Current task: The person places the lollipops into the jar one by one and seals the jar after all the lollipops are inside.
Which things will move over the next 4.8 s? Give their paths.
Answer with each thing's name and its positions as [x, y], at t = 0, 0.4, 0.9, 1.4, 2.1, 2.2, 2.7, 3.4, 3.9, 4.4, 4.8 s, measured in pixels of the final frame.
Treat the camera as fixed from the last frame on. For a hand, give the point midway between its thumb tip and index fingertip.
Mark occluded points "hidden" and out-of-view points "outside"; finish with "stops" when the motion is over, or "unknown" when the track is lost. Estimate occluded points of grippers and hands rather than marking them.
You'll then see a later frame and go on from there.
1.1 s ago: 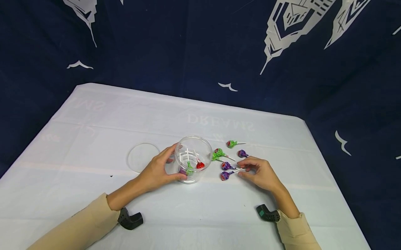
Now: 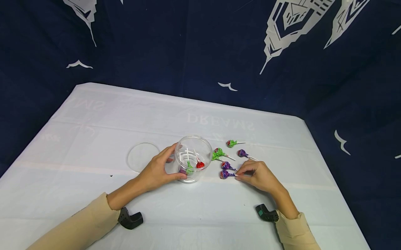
purple lollipop: [225, 174] [225, 174] [224, 174] [225, 173] [226, 167] [227, 166] [227, 161] [223, 151] [211, 154] [202, 158] [195, 169]
right hand: [240, 179] [241, 177] [240, 177] [241, 176] [245, 172] [246, 171] [246, 166] [242, 158] [230, 157] [221, 157] [219, 158]

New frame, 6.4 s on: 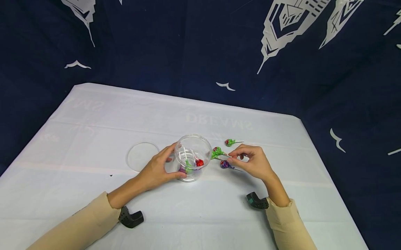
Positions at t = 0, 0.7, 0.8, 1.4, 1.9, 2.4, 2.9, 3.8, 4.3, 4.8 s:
purple lollipop: [226, 165] [226, 165] [226, 165] [226, 165] [226, 165] [226, 164] [226, 164] [226, 160] [226, 155] [227, 152]
right hand: [234, 159] [239, 164] [239, 164] [240, 166] [239, 168] [239, 171] [240, 170] [241, 166] [241, 162] [243, 159]

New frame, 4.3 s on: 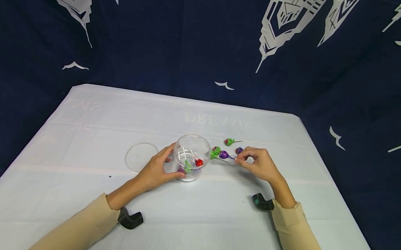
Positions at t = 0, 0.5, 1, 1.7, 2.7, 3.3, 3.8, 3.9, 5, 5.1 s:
purple lollipop: [225, 155] [226, 151] [223, 150] [213, 148] [197, 156] hidden hidden hidden hidden hidden
right hand: [241, 162] [242, 159] [241, 155] [231, 153] [215, 156] [214, 158] [217, 156] [218, 156] [223, 154] [223, 154]

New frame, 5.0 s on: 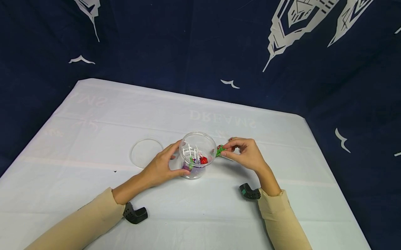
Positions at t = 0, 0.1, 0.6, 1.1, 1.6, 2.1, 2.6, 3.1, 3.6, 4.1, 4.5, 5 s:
green lollipop: [217, 153] [217, 153] [217, 153] [217, 153] [217, 153] [218, 154] [217, 153] [218, 154] [218, 153] [219, 149] [222, 145] [225, 140]
right hand: [228, 153] [229, 153] [229, 154] [230, 157] [230, 158] [230, 159] [229, 160] [228, 160] [230, 159] [232, 156] [237, 152] [242, 148]

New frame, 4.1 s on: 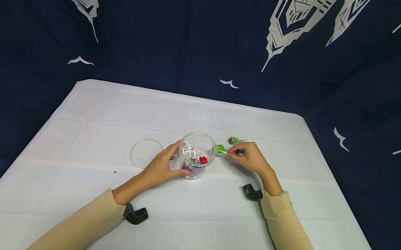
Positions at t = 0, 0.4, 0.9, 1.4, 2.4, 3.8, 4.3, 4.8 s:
green lollipop: [219, 149] [221, 145] [225, 140] [224, 139] [203, 150] [196, 158] stops
right hand: [232, 155] [237, 151] [242, 148] [241, 146] [218, 147] [228, 145] [232, 145] [232, 146]

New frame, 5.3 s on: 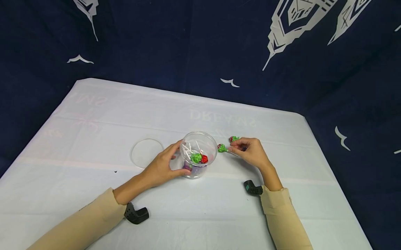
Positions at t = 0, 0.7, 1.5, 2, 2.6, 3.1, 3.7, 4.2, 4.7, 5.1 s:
green lollipop: [222, 148] [222, 148] [222, 148] [222, 148] [222, 149] [223, 146] [223, 140] [225, 136] [227, 133] [226, 132]
right hand: [234, 148] [234, 151] [233, 153] [232, 154] [233, 153] [233, 149] [235, 146] [236, 142] [239, 140] [239, 139]

